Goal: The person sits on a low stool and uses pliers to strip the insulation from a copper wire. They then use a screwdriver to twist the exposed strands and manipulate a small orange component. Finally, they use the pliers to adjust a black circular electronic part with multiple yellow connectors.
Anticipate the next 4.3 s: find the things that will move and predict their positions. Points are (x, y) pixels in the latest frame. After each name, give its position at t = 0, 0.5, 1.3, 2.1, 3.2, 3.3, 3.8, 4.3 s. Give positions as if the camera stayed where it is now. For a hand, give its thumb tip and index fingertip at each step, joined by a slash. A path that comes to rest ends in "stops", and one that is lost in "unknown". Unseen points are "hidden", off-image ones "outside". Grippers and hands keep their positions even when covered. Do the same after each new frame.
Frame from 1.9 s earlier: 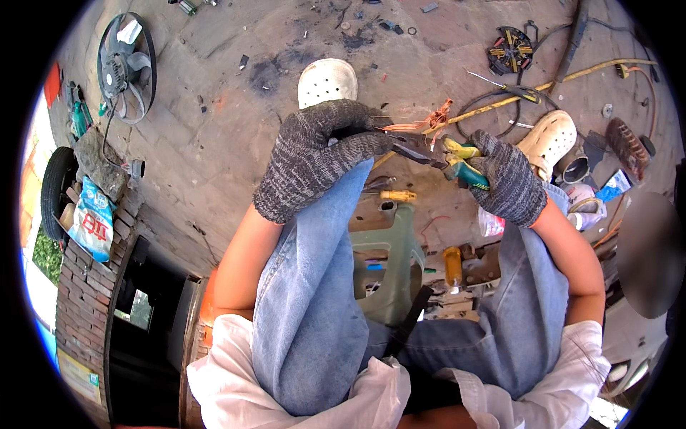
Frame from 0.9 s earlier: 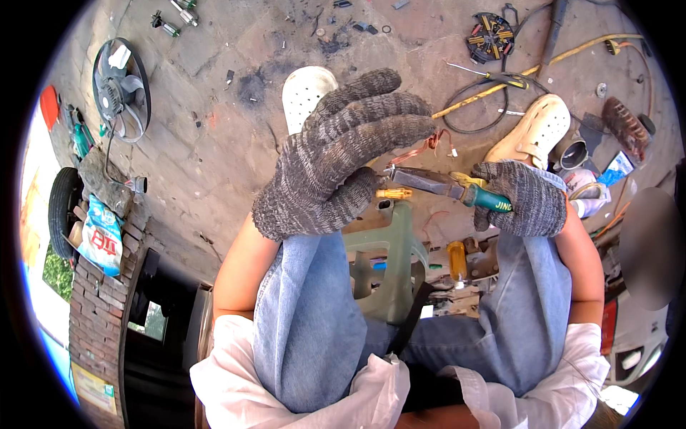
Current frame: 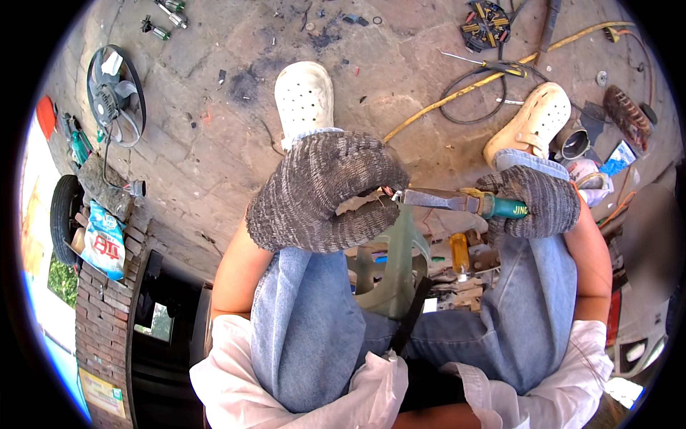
pliers with green and yellow handles: (467, 202) (461, 191) (421, 119) (433, 153) (438, 237) (431, 183) (409, 119) (441, 185)
copper wire bundle: (386, 192) (391, 189) (353, 101) (355, 134) (374, 233) (366, 166) (344, 102) (342, 141)
left hand: (384, 204)/(399, 180) (367, 203)/(382, 190) (345, 117)/(350, 112) (344, 153)/(345, 138) (363, 251)/(375, 240) (363, 183)/(368, 175) (346, 122)/(349, 105) (344, 142)/(356, 114)
right hand: (505, 230)/(490, 192) (505, 212)/(490, 181) (471, 145)/(466, 132) (468, 191)/(466, 165) (477, 255)/(460, 224) (473, 216)/(469, 189) (466, 141)/(468, 122) (478, 243)/(450, 202)

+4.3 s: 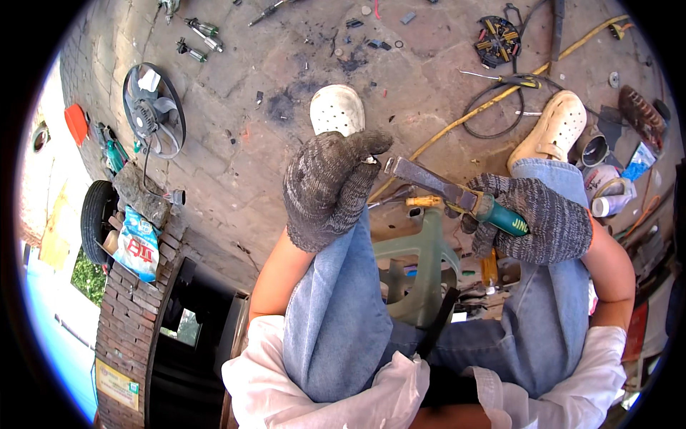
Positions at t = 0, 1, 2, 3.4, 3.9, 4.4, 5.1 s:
pliers with green and yellow handles: (461, 197) (462, 192) (475, 209) (476, 211) (476, 206) (483, 224) (482, 228)
copper wire bundle: (371, 160) (387, 171) (396, 207) (407, 188) (408, 181) (416, 204) (414, 210)
left hand: (372, 160)/(382, 136) (388, 186)/(388, 157) (398, 216)/(397, 190) (405, 197)/(421, 166) (392, 187)/(411, 161) (404, 215)/(412, 185) (414, 221)/(422, 195)
right hand: (495, 250)/(469, 213) (502, 239)/(490, 208) (507, 249)/(489, 221) (506, 248)/(501, 216) (504, 250)/(490, 221) (511, 261)/(493, 244) (510, 262)/(496, 237)

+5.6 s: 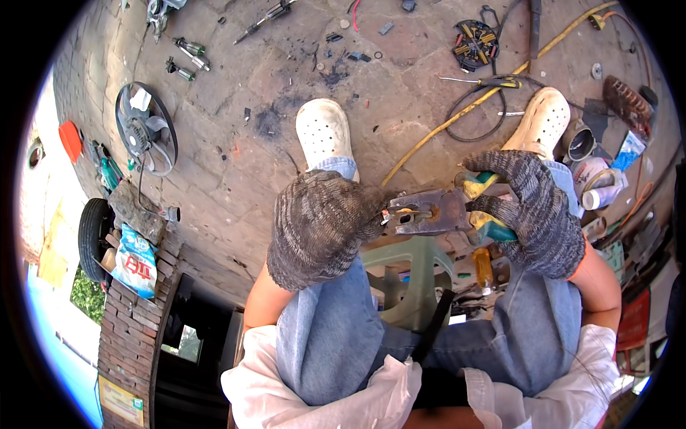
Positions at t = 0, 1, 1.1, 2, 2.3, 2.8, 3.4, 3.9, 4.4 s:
pliers with green and yellow handles: (459, 210) (460, 212) (460, 212) (454, 191) (453, 197) (457, 167) (446, 114) stops
copper wire bundle: (385, 217) (389, 223) (391, 223) (390, 184) (388, 186) (385, 177) (376, 146) hidden hidden
left hand: (374, 222)/(384, 192) (372, 225)/(382, 195) (373, 225)/(383, 194) (375, 198)/(381, 174) (383, 200)/(385, 176) (381, 194)/(396, 182) (369, 152)/(385, 157) (394, 190)/(397, 167) (391, 207)/(397, 184)
right hand: (492, 221)/(475, 192) (486, 222)/(476, 193) (486, 221)/(476, 191) (483, 204)/(478, 178) (479, 218)/(472, 196) (475, 186)/(474, 155) (459, 138)/(455, 120) (413, 180)/(411, 156) (419, 194)/(413, 171)

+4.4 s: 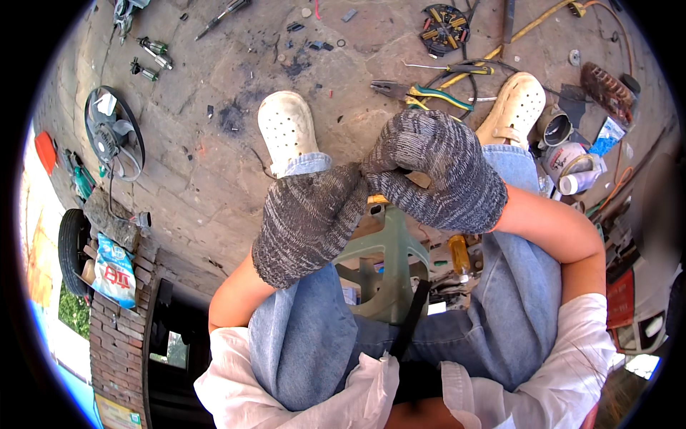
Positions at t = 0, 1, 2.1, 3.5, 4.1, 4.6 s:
copper wire bundle: hidden (338, 157) (336, 157) (317, 151) (314, 134) (313, 129)
bent screwdriver with black and yellow handle: (453, 68) (439, 171) (434, 163) (422, 168) (413, 158) (415, 150)
left hand: (353, 201)/(358, 177) (331, 170)/(355, 154) (338, 168)/(356, 144) (321, 159)/(337, 126) (322, 148)/(338, 117) (318, 143)/(335, 112)
right hand: (381, 186)/(374, 162) (459, 172)/(446, 147) (460, 173)/(445, 147) (442, 180)/(424, 158) (434, 165)/(414, 159) (437, 156)/(417, 154)

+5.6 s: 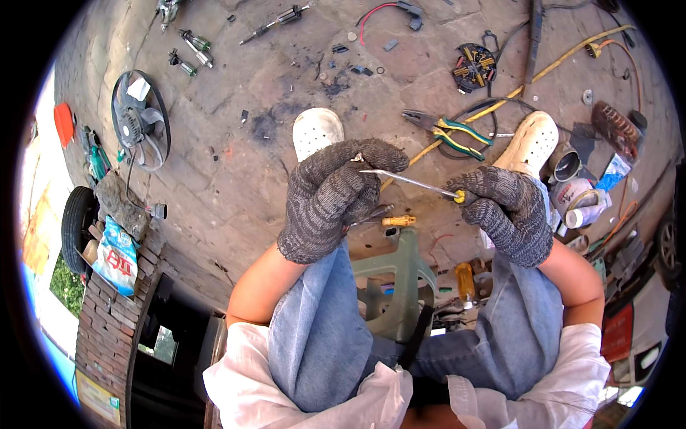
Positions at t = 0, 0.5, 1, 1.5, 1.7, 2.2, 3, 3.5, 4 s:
copper wire bundle: (357, 159) (359, 168) (360, 172) (363, 167) (362, 158) (362, 148) (348, 228) (370, 160) (370, 159)
bent screwdriver with black and yellow handle: (456, 195) (456, 194) (453, 194) (447, 194) (438, 198) (433, 187) (422, 173) (431, 192) (430, 186)
left hand: (363, 170)/(384, 152) (366, 176)/(386, 161) (367, 182)/(383, 173) (375, 178)/(384, 158) (373, 173)/(382, 152) (370, 159)/(380, 139) (361, 155)/(385, 145) (373, 174)/(390, 150) (373, 171)/(388, 153)
right hand: (468, 208)/(454, 189) (472, 212)/(462, 187) (470, 208)/(461, 180) (461, 214)/(447, 202) (454, 213)/(433, 221) (447, 226)/(433, 202) (429, 182)/(430, 167) (441, 200)/(435, 205) (442, 200)/(433, 197)

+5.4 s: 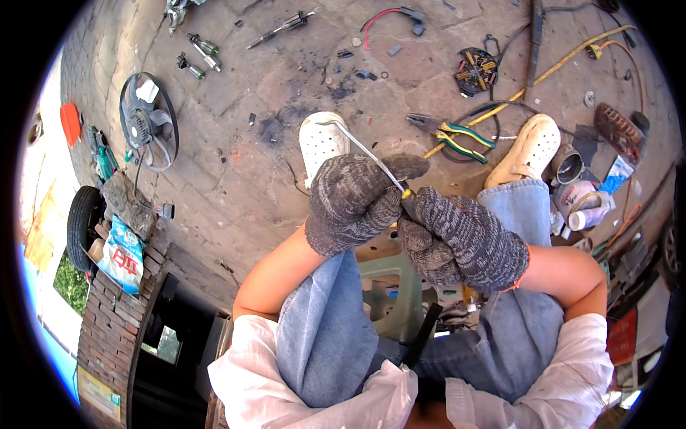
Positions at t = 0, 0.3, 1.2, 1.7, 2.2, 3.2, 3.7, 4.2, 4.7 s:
copper wire bundle: hidden (405, 161) hidden hidden hidden (429, 214) (411, 197) (392, 180) (412, 155)
bent screwdriver with black and yellow handle: (404, 192) (457, 176) (449, 202) (461, 138) (440, 147) (444, 142) (455, 181) (435, 84) (443, 74)
left hand: (384, 172)/(390, 153) (409, 177)/(424, 166) (414, 204)/(417, 191) (412, 224)/(424, 184) (417, 214)/(422, 181) (416, 225)/(421, 203) (414, 209)/(418, 185) (396, 155)/(421, 139) (381, 128)/(414, 126)
right hand: (419, 251)/(408, 228) (465, 203)/(450, 215) (435, 211)/(436, 172) (436, 190)/(433, 169) (431, 188)/(437, 163) (437, 199)/(436, 189) (440, 207)/(436, 165) (448, 149)/(453, 106) (454, 155)/(454, 139)

